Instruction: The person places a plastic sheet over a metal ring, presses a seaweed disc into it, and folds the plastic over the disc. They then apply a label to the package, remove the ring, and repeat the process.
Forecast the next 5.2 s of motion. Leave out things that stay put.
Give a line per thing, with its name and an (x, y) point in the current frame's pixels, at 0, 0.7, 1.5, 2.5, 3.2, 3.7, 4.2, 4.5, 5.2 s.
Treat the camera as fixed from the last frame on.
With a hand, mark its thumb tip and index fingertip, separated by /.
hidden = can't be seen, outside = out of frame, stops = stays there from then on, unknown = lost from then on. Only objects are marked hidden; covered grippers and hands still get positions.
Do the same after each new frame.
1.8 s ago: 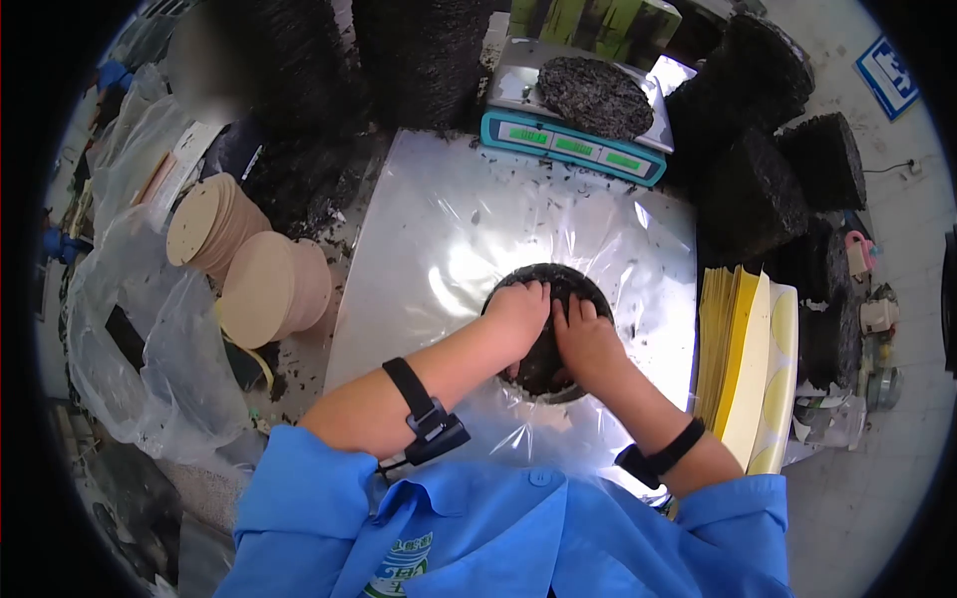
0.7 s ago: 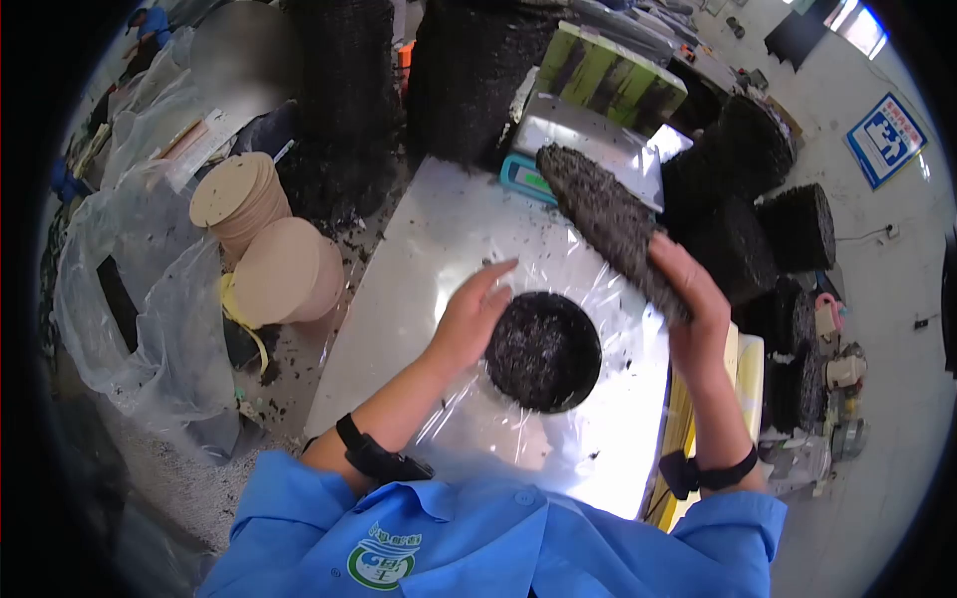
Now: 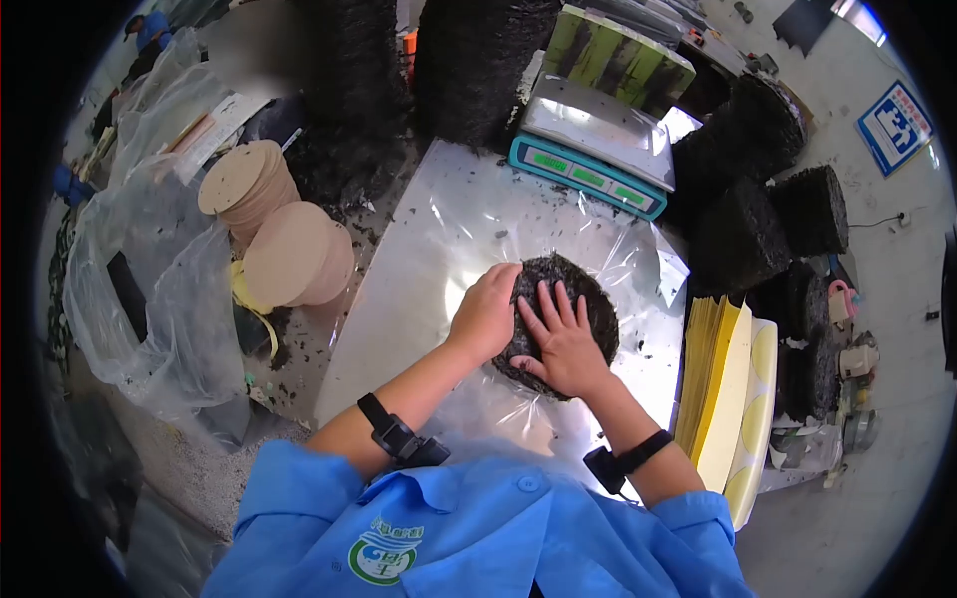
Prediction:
dark seaweed disc: (559, 324) (563, 346) (563, 367) (554, 367) (556, 371) (554, 362) (556, 356) (570, 365) (564, 372)
clear plastic sheet: (547, 326) (547, 326) (526, 359) (565, 364) (568, 365) (536, 364) stops
left hand: (510, 303)/(516, 263) (455, 288)/(431, 230) (373, 375)/(374, 315) (568, 401)/(573, 349) (564, 396)/(582, 350) (569, 408)/(577, 355) (554, 386)/(557, 334) (543, 385)/(556, 350) (540, 382)/(556, 348)
right hand: (515, 366)/(527, 301) (520, 372)/(526, 318) (520, 395)/(527, 339) (644, 419)/(677, 393) (563, 449)/(568, 417) (574, 360)/(569, 320) (549, 374)/(548, 346) (598, 402)/(595, 380) (725, 483)/(722, 475)

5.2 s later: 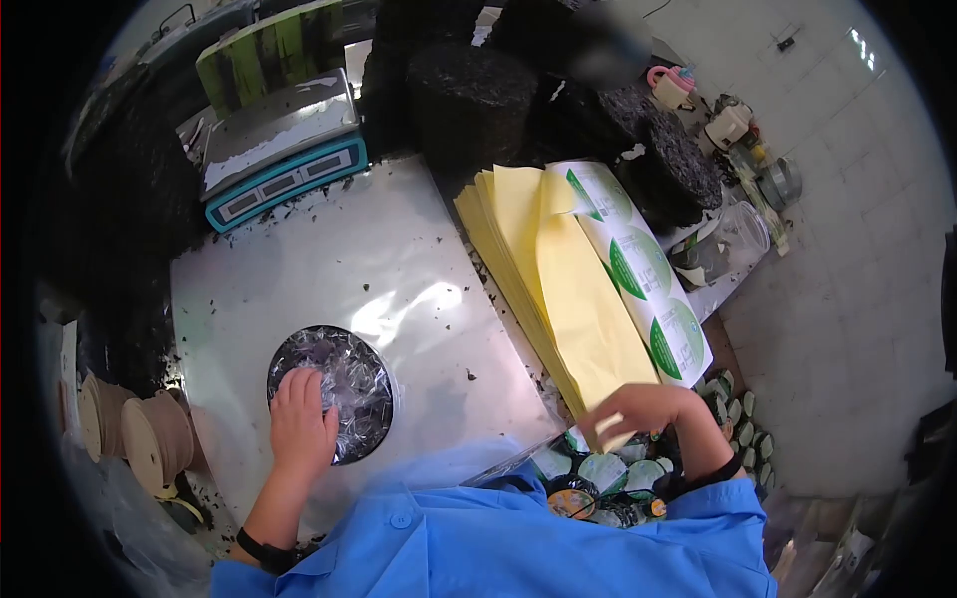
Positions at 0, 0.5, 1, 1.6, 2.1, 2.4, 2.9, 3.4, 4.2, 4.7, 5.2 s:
metal ring mold: (330, 395) (330, 395) (330, 395) (330, 395) (330, 395) (330, 395) (330, 395) (368, 411) (434, 337) (382, 432) (305, 344)
clear plastic sheet: (335, 392) (335, 391) (334, 390) (332, 391) (314, 388) (311, 393) (318, 397) (315, 385) hidden hidden hidden
round green label: (639, 266) (636, 265) (637, 264) (750, 221) (260, 425) (258, 418) (255, 412) (272, 410) hidden hidden hidden
clear plastic sheet: hidden hidden hidden hidden hidden hidden hidden hidden (306, 393) (286, 399) (317, 395)
left hand: (330, 412)/(316, 374) (332, 412)/(315, 373) (331, 411)/(314, 375) (332, 410)/(314, 375) (324, 406)/(324, 377) (317, 413)/(313, 385) (315, 455)/(282, 410) (326, 476)/(288, 397) (357, 475)/(353, 456) (257, 353)/(277, 362) (366, 498)/(355, 452)
right hand: (626, 365)/(619, 356) (633, 280)/(641, 275) (629, 278)/(638, 275) (791, 208)/(789, 206) (359, 453)/(325, 441) (306, 408)/(293, 347) (308, 433)/(280, 389) (346, 437)/(302, 404) (434, 424)/(438, 395) (418, 493)/(417, 490) (416, 497)/(393, 463)

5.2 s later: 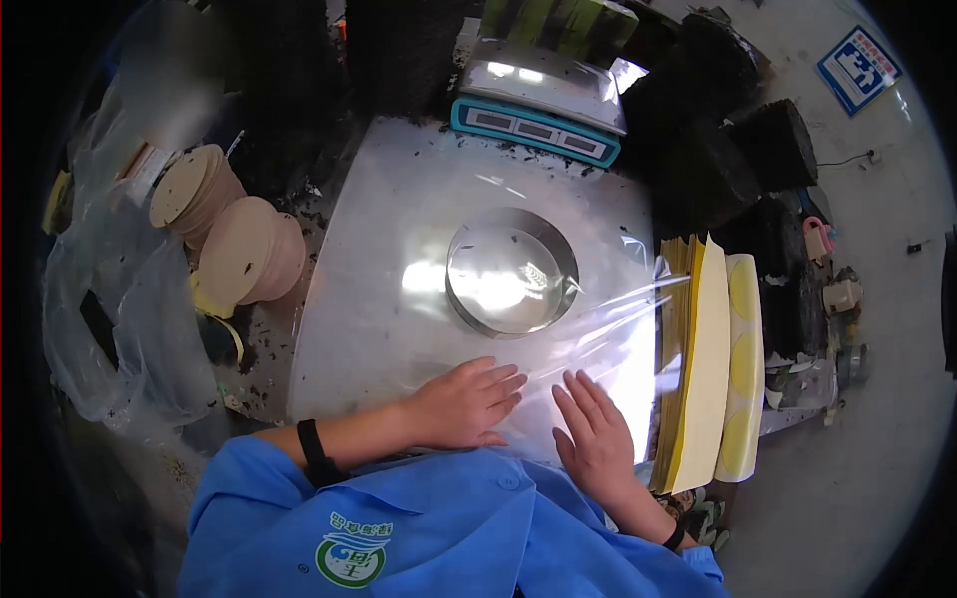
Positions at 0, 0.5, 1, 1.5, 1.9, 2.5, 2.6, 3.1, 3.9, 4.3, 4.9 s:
clear plastic sheet: (501, 321) (514, 253) (492, 259) (492, 271) (491, 277) (504, 282) stops
round cardboard disc: (236, 251) (236, 251) (236, 251) (236, 251) (236, 251) (236, 251) (236, 251) (236, 251) (232, 242) (233, 234) (532, 277)
dark seaweed disc: hidden hidden hidden hidden hidden (725, 162) (725, 162) (725, 162) (716, 156) (720, 145) (725, 201)
left hand: (497, 434)/(519, 389) (407, 287)/(380, 216) (493, 335)/(494, 272) (498, 322)/(489, 268) (495, 325)/(490, 270) (482, 326)/(490, 272) (480, 325)/(489, 272) (267, 292)/(254, 243) (254, 269)/(228, 244) (244, 258)/(233, 242) (538, 337)/(553, 286)
right hand: (548, 453)/(546, 415) (658, 244)/(659, 222) (554, 241)/(560, 217) (535, 240)/(550, 222) (543, 231)/(554, 230) (775, 357)/(775, 367) (823, 381)/(819, 392) (838, 385)/(838, 388) (711, 190)/(728, 155) (742, 170)/(745, 150) (762, 266)/(758, 237)

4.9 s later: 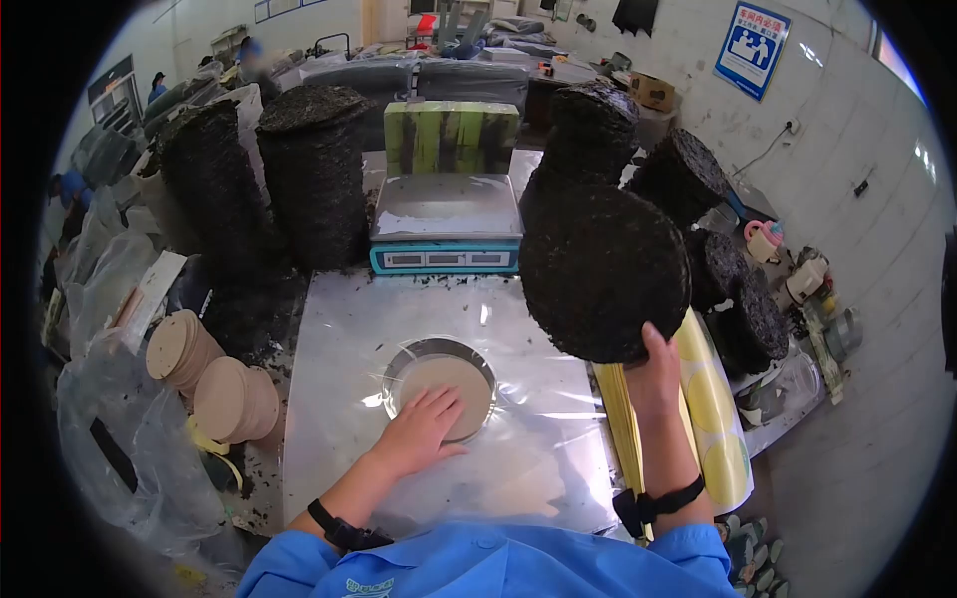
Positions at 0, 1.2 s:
dark seaweed disc: (604, 274) (441, 422)
left hand: (462, 443)/(464, 399) (395, 499)/(426, 435)
right hand: (646, 323)/(643, 295) (466, 411)/(467, 389)

